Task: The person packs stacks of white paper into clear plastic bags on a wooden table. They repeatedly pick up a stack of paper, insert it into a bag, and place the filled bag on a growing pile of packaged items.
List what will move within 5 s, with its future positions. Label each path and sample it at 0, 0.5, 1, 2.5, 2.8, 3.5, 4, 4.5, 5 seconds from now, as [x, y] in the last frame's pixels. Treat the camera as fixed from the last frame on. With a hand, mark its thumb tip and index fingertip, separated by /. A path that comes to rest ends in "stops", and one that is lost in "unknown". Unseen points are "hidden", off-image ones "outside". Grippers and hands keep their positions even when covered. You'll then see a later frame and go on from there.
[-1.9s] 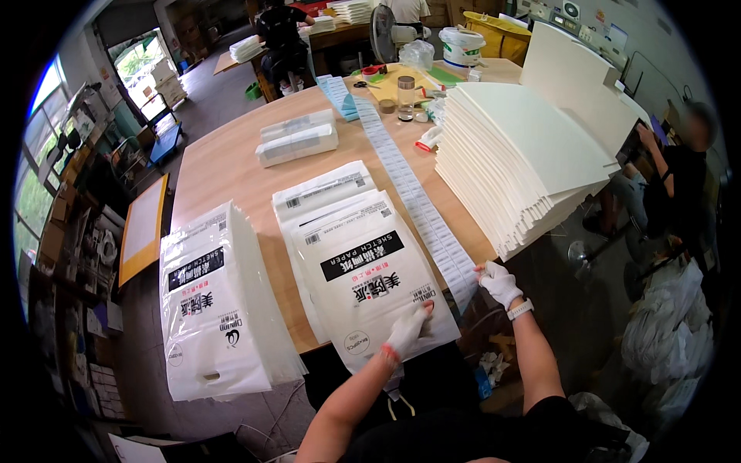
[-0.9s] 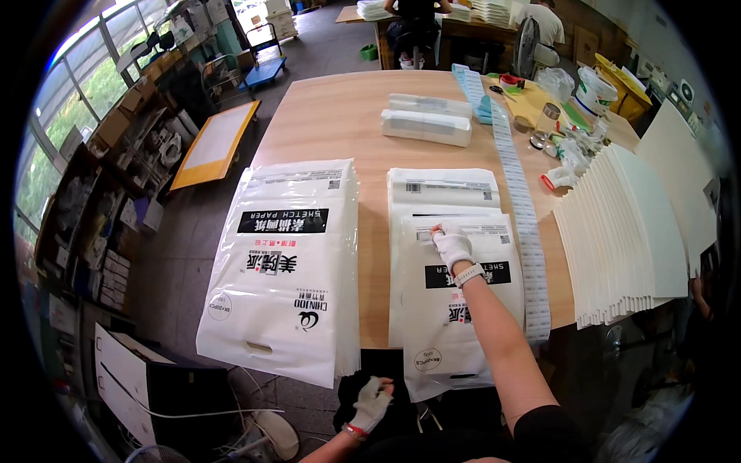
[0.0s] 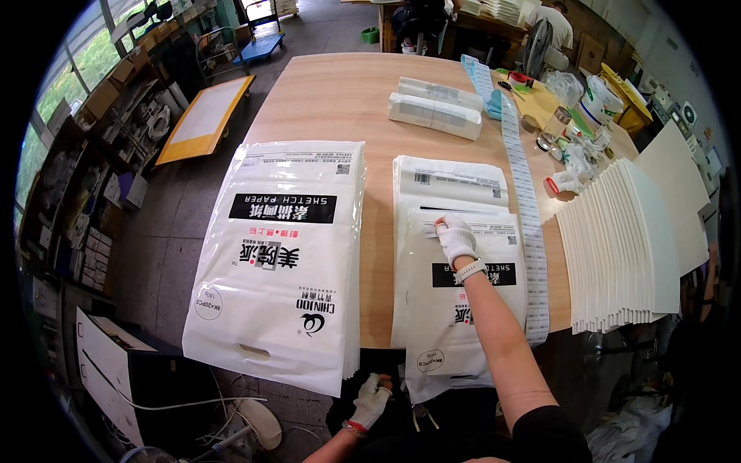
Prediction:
printed sketch paper bag: [462, 296] [466, 300] [429, 279] [274, 250] stops
printed sketch paper bag: [452, 183] [452, 183] [452, 183] [452, 183] [452, 183] [450, 245] [463, 242] [506, 233] [471, 264]
bundle of white paper: [654, 231] [654, 231] [654, 231] [663, 241] [627, 329] [582, 324] [495, 357] [487, 353] hidden
left hand: [390, 384]/[387, 378] [415, 384]/[416, 385] [377, 396]/[379, 389] [531, 382]/[531, 374] [599, 367]/[601, 358] [460, 325]/[457, 312] [500, 267]/[493, 269] [458, 336]/[459, 315] [451, 352]/[450, 352]
right hand: [438, 224]/[438, 226] [460, 230]/[470, 219] [473, 336]/[469, 321] [661, 288]/[663, 286] [628, 398]/[629, 388] [557, 378]/[568, 365] [498, 388]/[506, 379] [512, 318]/[520, 297] [469, 339]/[476, 321]

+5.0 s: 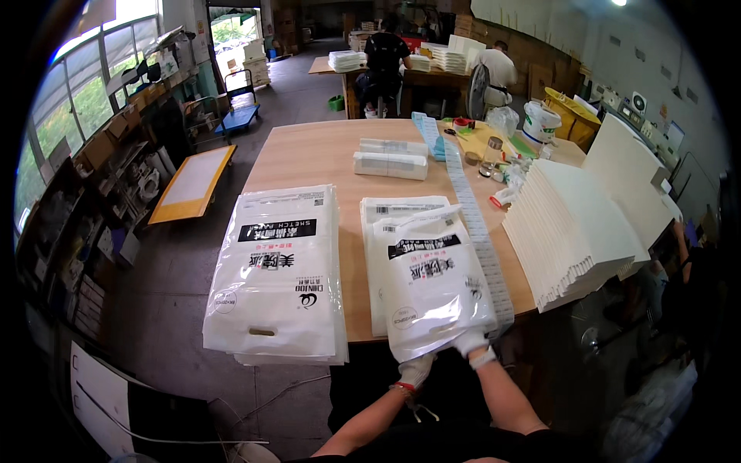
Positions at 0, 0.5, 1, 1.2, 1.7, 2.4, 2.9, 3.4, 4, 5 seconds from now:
printed sketch paper bag: [433, 273] [425, 284] [429, 292] [433, 295] [424, 306] stops
long strip of barcode labels: [469, 208] [469, 208] [469, 208] [469, 208] [469, 208] [489, 224] [478, 226] [469, 212] stops
left hand: [430, 348]/[430, 352] [420, 364]/[414, 354] [383, 356]/[382, 356] [392, 372]/[379, 362] [386, 381]/[375, 374] [504, 319]/[500, 323] [506, 322]/[502, 325] [386, 376]/[382, 371] [379, 383]/[377, 380] [401, 370]/[396, 375]
right hand: [440, 329]/[444, 315] [431, 343]/[429, 331] [479, 362]/[485, 360] [488, 338]/[493, 338] [506, 326]/[512, 329] [520, 326]/[518, 318] [527, 320]/[526, 318] [402, 251]/[401, 253] [398, 247]/[397, 249] [451, 269]/[458, 264]

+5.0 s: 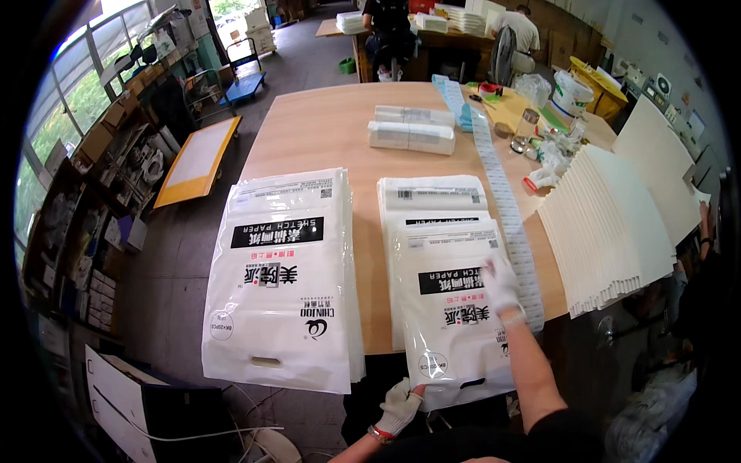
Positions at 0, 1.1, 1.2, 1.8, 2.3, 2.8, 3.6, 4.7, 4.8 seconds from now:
printed sketch paper bag: [455, 310] [276, 274] stops
printed sketch paper bag: [433, 198] [433, 198] [433, 198] [433, 198] [433, 198] [447, 253] [490, 235] [455, 282] [458, 287]
bundle of white paper: [634, 211] [634, 211] [634, 211] [637, 252] [591, 289] [562, 316] [487, 344] hidden hidden
left hand: [423, 385]/[417, 388] [249, 379]/[243, 373] [287, 386]/[284, 379] [582, 339]/[586, 338] [545, 384]/[555, 344] [456, 305]/[452, 308] [490, 325]/[491, 306] [428, 371]/[419, 362] [414, 368]/[399, 354]
right hand: [484, 269]/[492, 262] [521, 310]/[521, 308] [601, 290]/[606, 283] [631, 327]/[632, 326] [578, 361]/[574, 337] [551, 374]/[559, 360] [498, 320]/[508, 301] [458, 354]/[459, 341] [472, 377]/[480, 357]

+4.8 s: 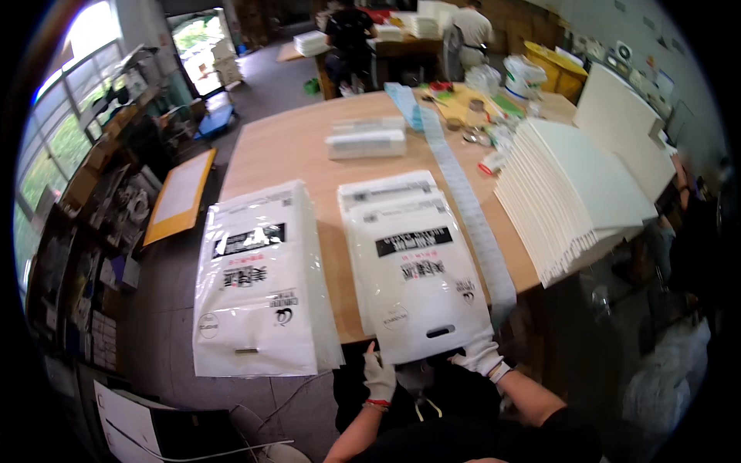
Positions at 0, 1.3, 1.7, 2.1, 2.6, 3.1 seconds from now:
left hand: [392, 354]/[376, 343] [488, 299]/[486, 300] [374, 372]/[369, 367] [374, 381]/[371, 378] [375, 385]/[375, 377] [397, 365]/[397, 371]
right hand: [451, 357]/[455, 336] [507, 274]/[505, 271] [381, 229]/[381, 230] [379, 226]/[378, 227] [379, 225]/[378, 227] [390, 223]/[396, 211]

